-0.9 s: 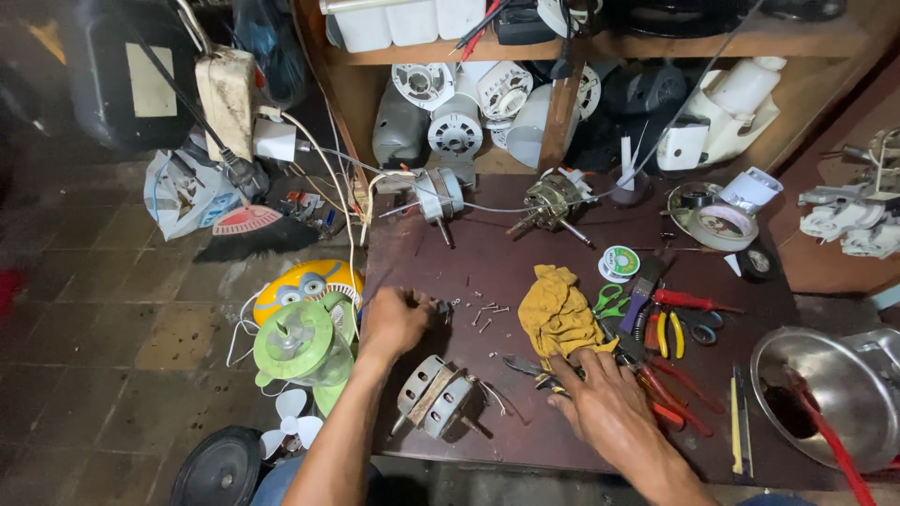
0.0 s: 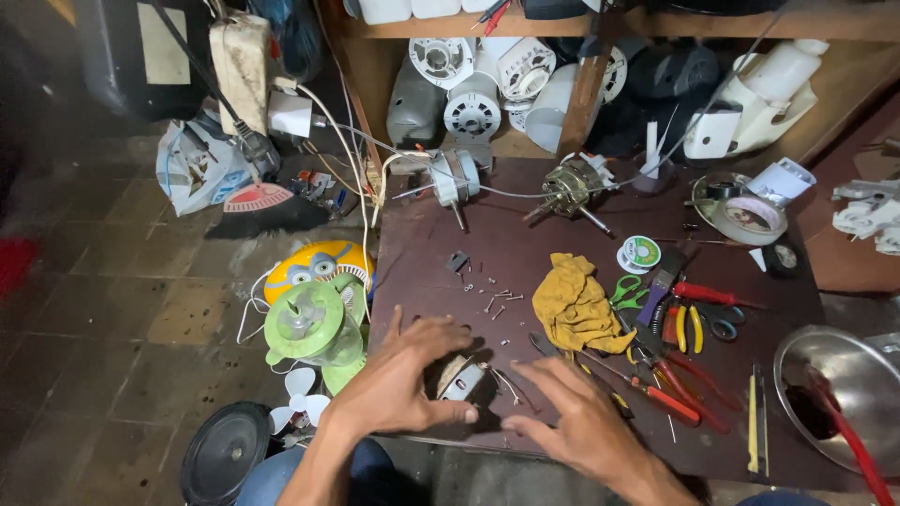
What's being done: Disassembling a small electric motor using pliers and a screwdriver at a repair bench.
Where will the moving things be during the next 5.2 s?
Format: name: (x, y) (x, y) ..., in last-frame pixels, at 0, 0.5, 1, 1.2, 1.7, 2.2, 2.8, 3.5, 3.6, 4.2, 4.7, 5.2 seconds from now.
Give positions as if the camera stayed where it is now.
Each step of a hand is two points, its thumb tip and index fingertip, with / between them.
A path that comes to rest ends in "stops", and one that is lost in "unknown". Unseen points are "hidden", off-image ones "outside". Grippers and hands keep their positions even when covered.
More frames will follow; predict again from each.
grey electric motor with vented housing: (457, 379) (458, 382) (452, 384) (459, 383) (495, 367) (502, 363) (503, 364) (457, 325) (463, 323) (481, 337) (512, 353) (514, 356)
left hand: (478, 421)/(474, 342) (476, 433)/(474, 328) (434, 357)/(415, 354) (446, 344)/(416, 310) (464, 341)/(479, 314) (457, 333)/(488, 314) (452, 332)/(487, 311) (411, 313)/(467, 301) (424, 321)/(465, 302) (487, 368)/(455, 289) (529, 395)/(429, 309) (505, 383)/(474, 303)
right hand: (508, 424)/(514, 360) (512, 370)/(512, 345) (481, 421)/(509, 352) (459, 421)/(512, 335) (485, 414)/(548, 325) (482, 417)/(541, 331) (482, 420)/(539, 337) (523, 392)/(535, 357) (525, 391)/(534, 357) (526, 394)/(538, 349) (550, 378)/(539, 337) (526, 407)/(545, 363)

